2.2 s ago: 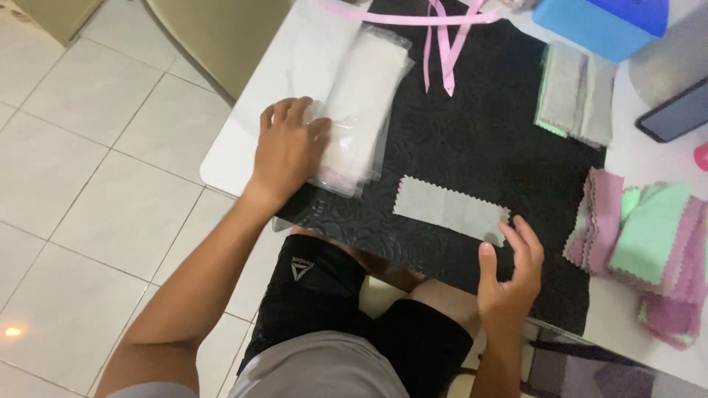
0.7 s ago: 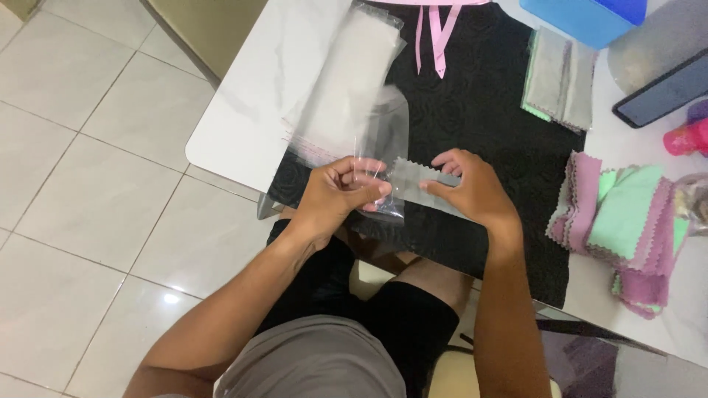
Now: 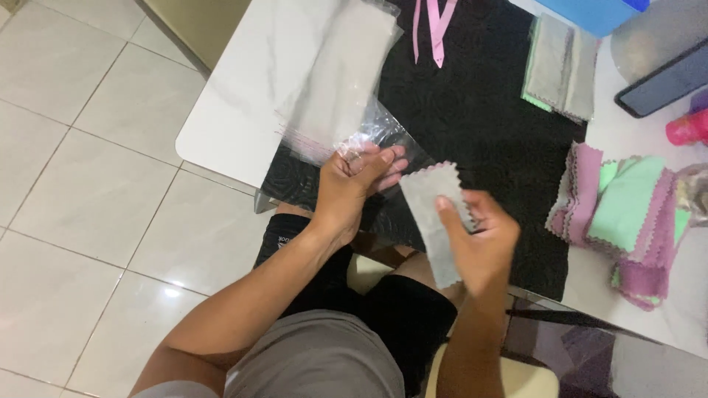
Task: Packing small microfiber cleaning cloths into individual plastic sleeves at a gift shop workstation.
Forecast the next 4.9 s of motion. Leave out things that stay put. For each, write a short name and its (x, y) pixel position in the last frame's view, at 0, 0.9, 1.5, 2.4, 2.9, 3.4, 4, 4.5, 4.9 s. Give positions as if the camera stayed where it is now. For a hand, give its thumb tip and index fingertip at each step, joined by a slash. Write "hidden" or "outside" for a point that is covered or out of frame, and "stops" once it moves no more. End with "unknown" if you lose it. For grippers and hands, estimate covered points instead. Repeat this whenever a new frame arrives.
grey and pink microfiber cloth: (438, 219) (425, 234) (423, 233) (427, 222) (428, 217) (448, 229) (498, 191) (502, 185) (493, 215)
clear plastic sleeve: (387, 149) (387, 159) (403, 158) (409, 162) (418, 172) (429, 201) (488, 205) (498, 196) (516, 203)
left hand: (392, 152)/(382, 152) (419, 188)/(420, 171) (424, 199)/(433, 183) (413, 204)/(428, 198) (426, 213)/(440, 210) (439, 256)/(463, 218) (477, 213)/(488, 173) (472, 222)/(482, 169) (487, 236)/(497, 157)
right hand: (430, 203)/(447, 197) (445, 197)/(432, 213) (429, 204)/(444, 190) (425, 219)/(445, 195) (428, 228)/(451, 200) (466, 227)/(458, 203) (546, 224)/(576, 203) (556, 195)/(564, 182) (616, 201)/(633, 195)

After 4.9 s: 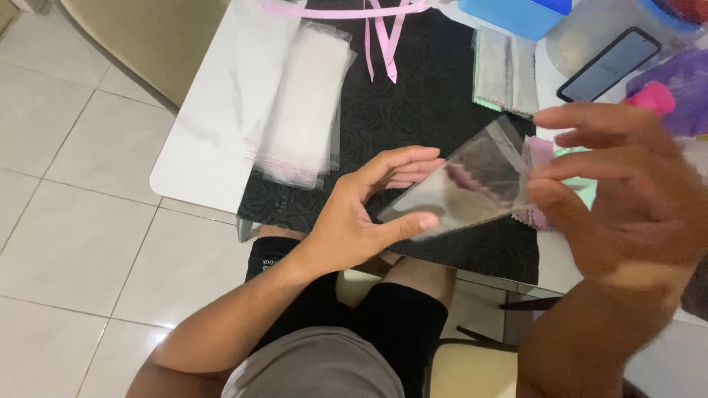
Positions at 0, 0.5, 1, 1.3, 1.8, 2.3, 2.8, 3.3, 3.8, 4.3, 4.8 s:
grey and pink microfiber cloth: (442, 205) (438, 194) (430, 190) (428, 189) (414, 197) (417, 189) (541, 76) (495, 62) (492, 57) (502, 60) (509, 69)
clear plastic sleeve: (456, 190) (455, 167) (451, 164) (447, 161) (418, 187) (417, 189) (541, 76) (495, 62) (492, 57) (502, 60) (509, 69)
left hand: (435, 222)/(435, 152) (438, 175)/(448, 160) (428, 161)/(434, 163) (421, 156)/(426, 159) (420, 179)/(399, 134) (430, 166)/(423, 152) (407, 197)/(407, 190) (402, 204)/(402, 197) (402, 207)/(403, 199) (405, 214)/(407, 203) (407, 220)/(407, 205)
right hand: (533, 176)/(546, 169) (489, 172)/(487, 153) (464, 172)/(464, 167) (478, 172)/(501, 166) (433, 191)/(439, 176) (440, 180)/(442, 168) (572, 42)/(579, 37) (521, 43)/(516, 30) (502, 42)/(501, 36) (466, 72)/(514, 53) (529, 83)/(538, 84)

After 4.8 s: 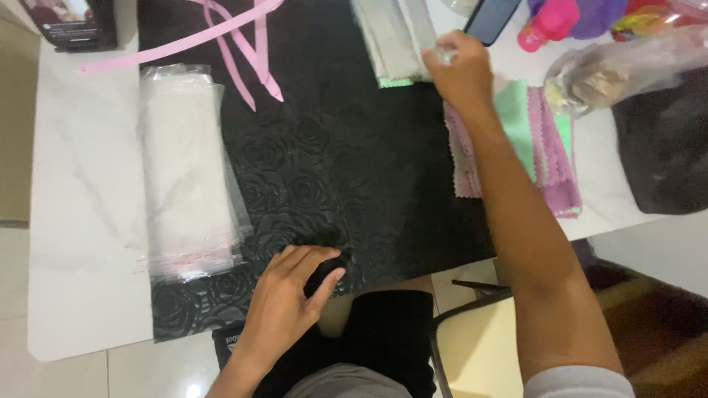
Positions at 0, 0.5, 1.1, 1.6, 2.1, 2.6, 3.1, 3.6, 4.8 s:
mint green and grey microfiber cloth: (514, 124) (514, 124) (514, 132) (530, 153) (423, 265) (395, 260) (345, 246) (347, 231) (337, 239)
left hand: (341, 274)/(338, 253) (367, 306)/(368, 287) (367, 322)/(366, 297) (391, 317)/(388, 294) (392, 282)/(400, 275) (354, 287)/(349, 277) (304, 291)/(308, 274) (297, 235)/(287, 238) (322, 269)/(303, 241)
right hand: (427, 51)/(436, 47) (526, 131)/(525, 132) (510, 170)/(505, 172) (565, 141)/(560, 143) (450, 229)/(443, 230) (411, 236)/(403, 219) (397, 258)/(390, 249) (389, 212)/(397, 220) (361, 265)/(377, 214)

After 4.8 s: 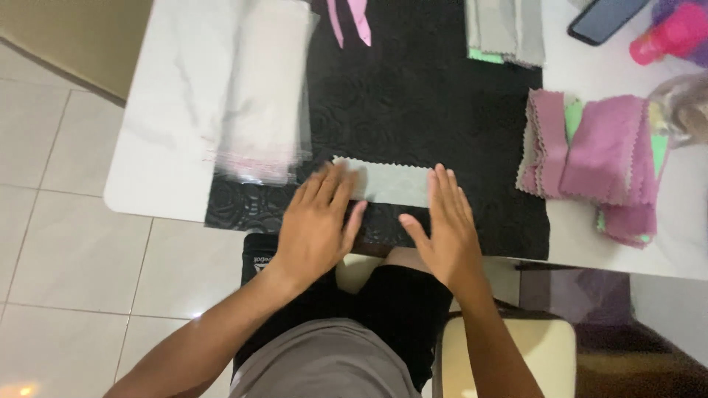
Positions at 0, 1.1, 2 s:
mint green and grey microfiber cloth: (387, 184) (366, 198) (366, 198)
clear plastic sleeve: hidden (405, 182) (365, 176)
left hand: (366, 207)/(355, 175) (355, 263)/(361, 242) (365, 253)/(358, 247)
right hand: (401, 219)/(432, 173) (385, 192)/(383, 171) (372, 196)/(365, 172)

